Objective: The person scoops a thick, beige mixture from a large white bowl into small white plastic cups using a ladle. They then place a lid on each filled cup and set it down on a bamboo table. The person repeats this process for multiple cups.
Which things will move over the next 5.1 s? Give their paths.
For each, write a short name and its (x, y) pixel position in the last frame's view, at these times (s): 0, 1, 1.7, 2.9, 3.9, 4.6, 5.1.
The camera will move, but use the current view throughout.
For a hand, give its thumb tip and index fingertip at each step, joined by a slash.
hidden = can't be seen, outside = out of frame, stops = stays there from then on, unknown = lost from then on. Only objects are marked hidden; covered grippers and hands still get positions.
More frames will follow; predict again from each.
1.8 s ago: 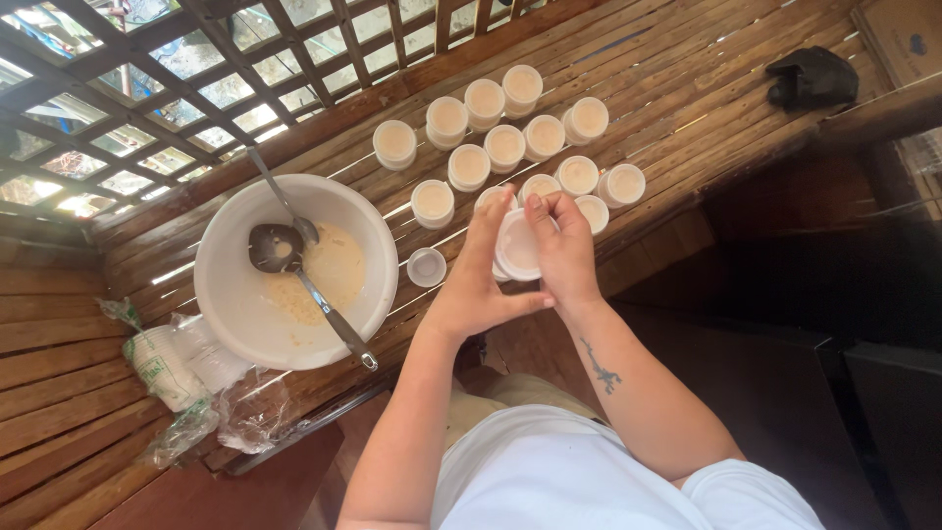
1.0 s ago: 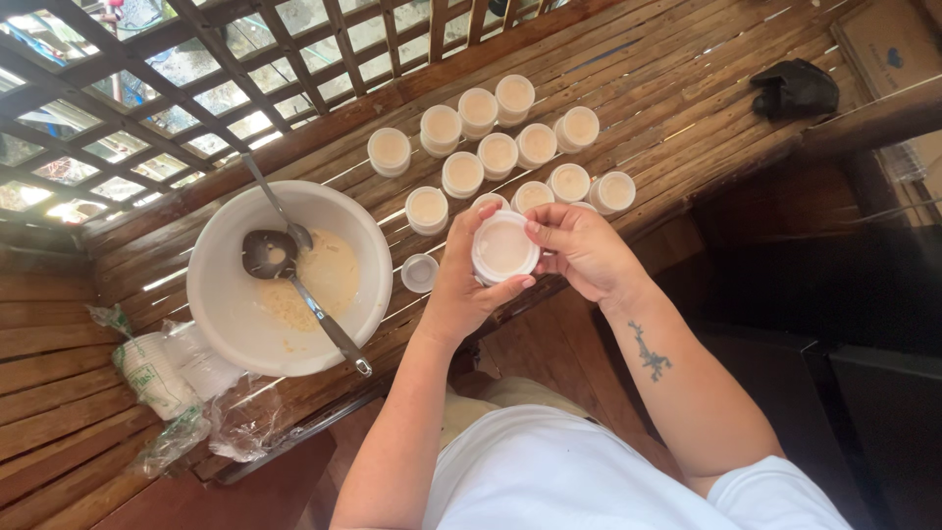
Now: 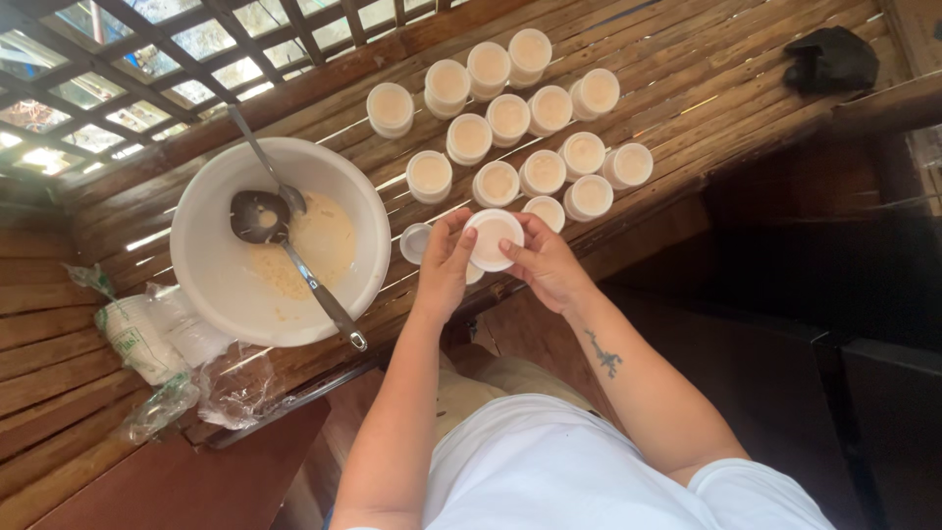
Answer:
filled white cup with lid: (493, 240) (470, 263) (450, 268) stops
metal spoon: (269, 165) (269, 165) (269, 165) (308, 210) (331, 199) (274, 387) (262, 395)
left hand: (470, 231)/(470, 215) (446, 272)/(449, 264) (300, 329)/(298, 321) (250, 311)/(240, 305) (236, 329)/(232, 321) (247, 421)/(218, 433) (246, 427)/(223, 432)
right hand: (503, 240)/(500, 220) (473, 267)/(476, 265) (299, 228)/(269, 205) (354, 223)/(322, 208) (366, 218)/(360, 216) (316, 384)/(313, 386) (297, 373)/(296, 365)

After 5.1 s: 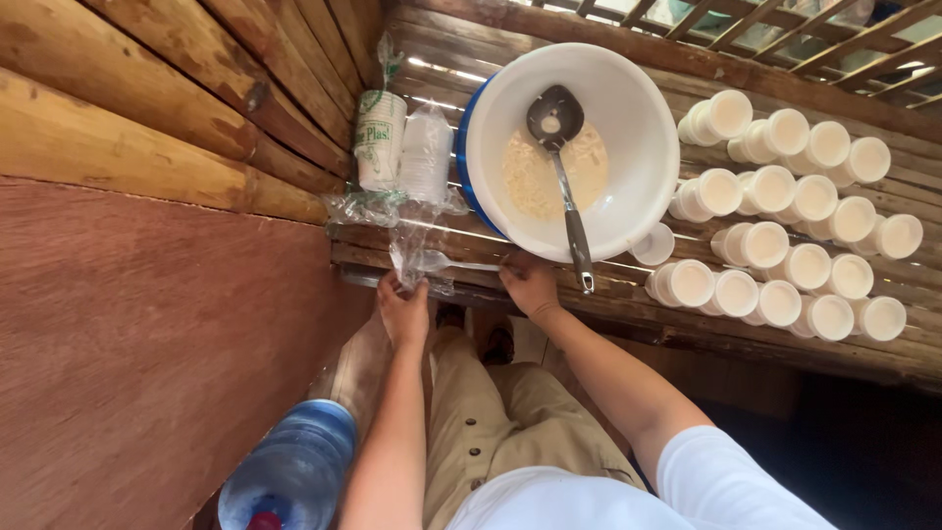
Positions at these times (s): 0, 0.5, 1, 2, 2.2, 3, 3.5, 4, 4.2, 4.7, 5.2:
metal ladle with gray handle: (567, 188) (567, 188) (586, 195) (650, 147) (649, 153) (639, 173) (620, 232) (634, 229) (661, 200) (650, 241) (666, 231)
metal spoon: (461, 265) (514, 253) stops
large white bowl: (571, 152) (571, 152) (571, 152) (581, 143) (591, 145) (585, 147) (582, 147) (578, 145) (581, 149) (612, 141) (579, 132)
left hand: (426, 280)/(398, 270) (518, 276)/(482, 243) (539, 214)/(520, 185) (503, 106)/(492, 123) (515, 113)/(499, 115) (496, 133)/(489, 130) (492, 145)/(487, 137) (496, 158)/(479, 146) (500, 160)/(489, 151) (554, 153)/(539, 143) (499, 140)/(486, 137)
right hand: (503, 269)/(504, 262) (562, 306)/(583, 287) (614, 252)/(606, 258) (660, 184)/(679, 153) (654, 195)/(672, 167) (660, 236)/(662, 203) (647, 279)/(652, 255) (649, 259)/(661, 237) (674, 247)/(683, 222) (698, 257)/(698, 248) (747, 242)/(739, 238)

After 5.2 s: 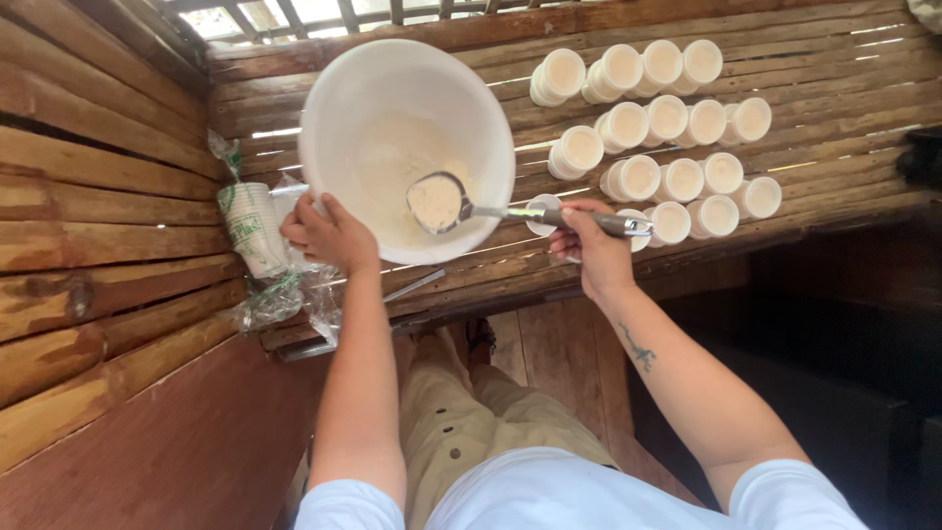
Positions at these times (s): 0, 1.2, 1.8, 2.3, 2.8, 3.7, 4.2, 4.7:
small open white plastic cup: (545, 213) (549, 210) (516, 292) (446, 155) (449, 131) (452, 149) (508, 270) (534, 264)
metal ladle with gray handle: (518, 213) (561, 160) (572, 153) (590, 120) (587, 140) (604, 182) (594, 167) (574, 175)
left hand: (328, 198)/(318, 197) (554, 234)/(545, 180) (525, 302)/(493, 260) (474, 171)/(381, 111) (482, 140)/(371, 80) (482, 149)/(365, 101) (516, 275)/(464, 237) (536, 280)/(516, 243)
right hand: (569, 212)/(565, 208) (628, 158)/(618, 154) (642, 147)/(635, 145) (681, 122)/(672, 113) (653, 191)/(652, 170) (665, 250)/(671, 230) (670, 181)/(661, 170) (631, 187)/(627, 177)

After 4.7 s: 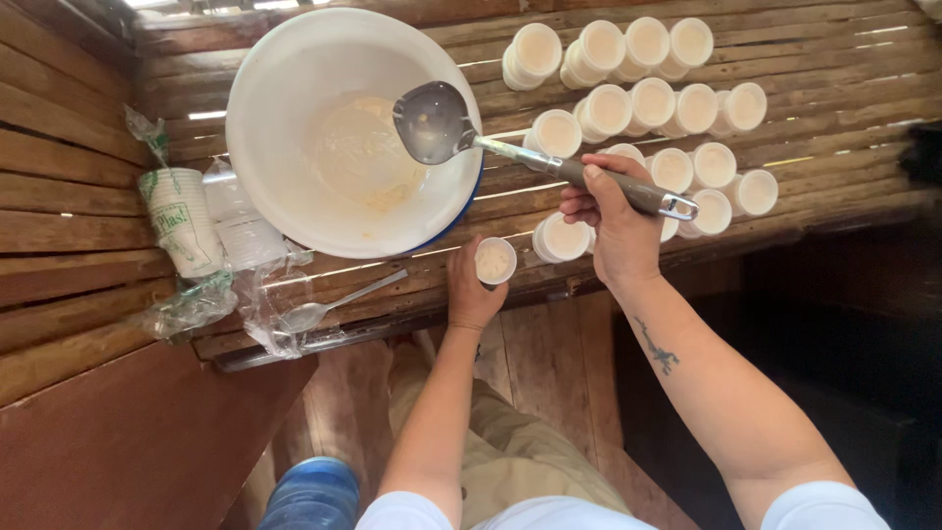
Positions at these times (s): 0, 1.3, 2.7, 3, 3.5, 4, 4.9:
small open white plastic cup: (493, 261) (458, 256) stops
metal ladle with gray handle: (530, 158) (389, 167) (343, 200) (396, 238) (370, 223) (363, 187) (386, 250)
left hand: (502, 278)/(479, 237) (280, 196)/(243, 191) (255, 204)/(247, 192) (262, 198)/(250, 191) (267, 199)/(254, 193) (269, 198)/(253, 195) (276, 204)/(259, 200)
right hand: (594, 171)/(590, 161) (423, 221)/(414, 203) (407, 268)/(377, 250) (469, 283)/(435, 279) (437, 279)/(405, 270) (429, 253)/(400, 242) (421, 310)/(407, 289)

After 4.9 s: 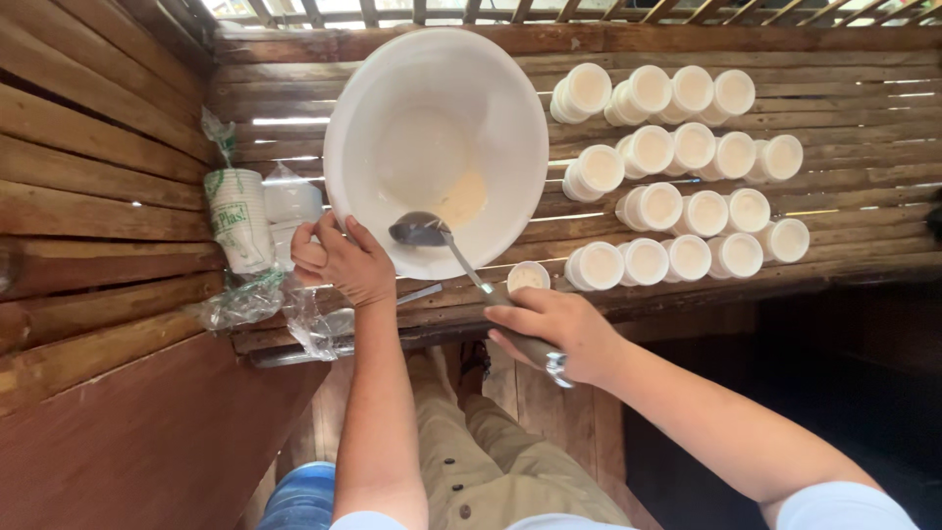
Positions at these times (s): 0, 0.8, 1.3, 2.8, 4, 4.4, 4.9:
small open white plastic cup: (528, 280) (528, 280) (528, 280) (528, 280) (494, 257) (429, 163) (421, 144)
metal ladle with gray handle: (471, 274) (466, 269) (522, 202) (573, 180) (637, 149) (625, 145) (552, 222)
left hand: (351, 219)/(334, 214) (349, 222)/(334, 217) (351, 221)/(338, 218) (371, 234)/(325, 221) (510, 269)/(453, 225) (460, 179)/(365, 115) (453, 156)/(340, 86)
right hand: (498, 336)/(490, 314) (475, 323)/(476, 303) (530, 266)/(528, 245) (646, 184)/(645, 183) (747, 141)/(741, 139) (714, 162)/(714, 151) (587, 301)/(595, 286)

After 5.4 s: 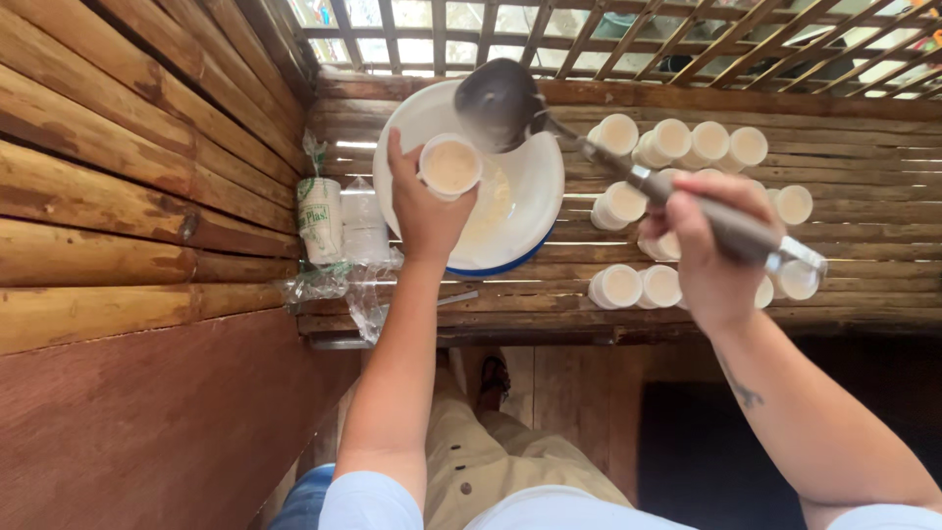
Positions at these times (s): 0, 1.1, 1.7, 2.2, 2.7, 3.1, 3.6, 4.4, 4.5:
small open white plastic cup: (450, 166) (401, 233) (392, 245) (387, 249) (371, 258) (352, 264) (350, 255) (450, 142) (451, 139)
metal ladle with gray handle: (611, 162) (500, 233) (507, 227) (531, 217) (500, 253) (459, 239) (466, 214) (577, 186) (569, 203)
left hand: (477, 180)/(390, 127) (429, 246)/(353, 214) (421, 257)/(347, 225) (419, 259)/(344, 228) (406, 263)/(325, 235) (390, 266)/(308, 239) (386, 263)/(305, 232) (482, 162)/(397, 89) (485, 161)/(400, 81)
right hand: (672, 207)/(674, 192) (520, 240)/(521, 233) (531, 265)/(526, 245) (575, 270)/(550, 258) (519, 298)/(503, 274) (460, 248)/(468, 239) (507, 211)/(509, 212) (618, 272)/(626, 247) (608, 284)/(609, 267)

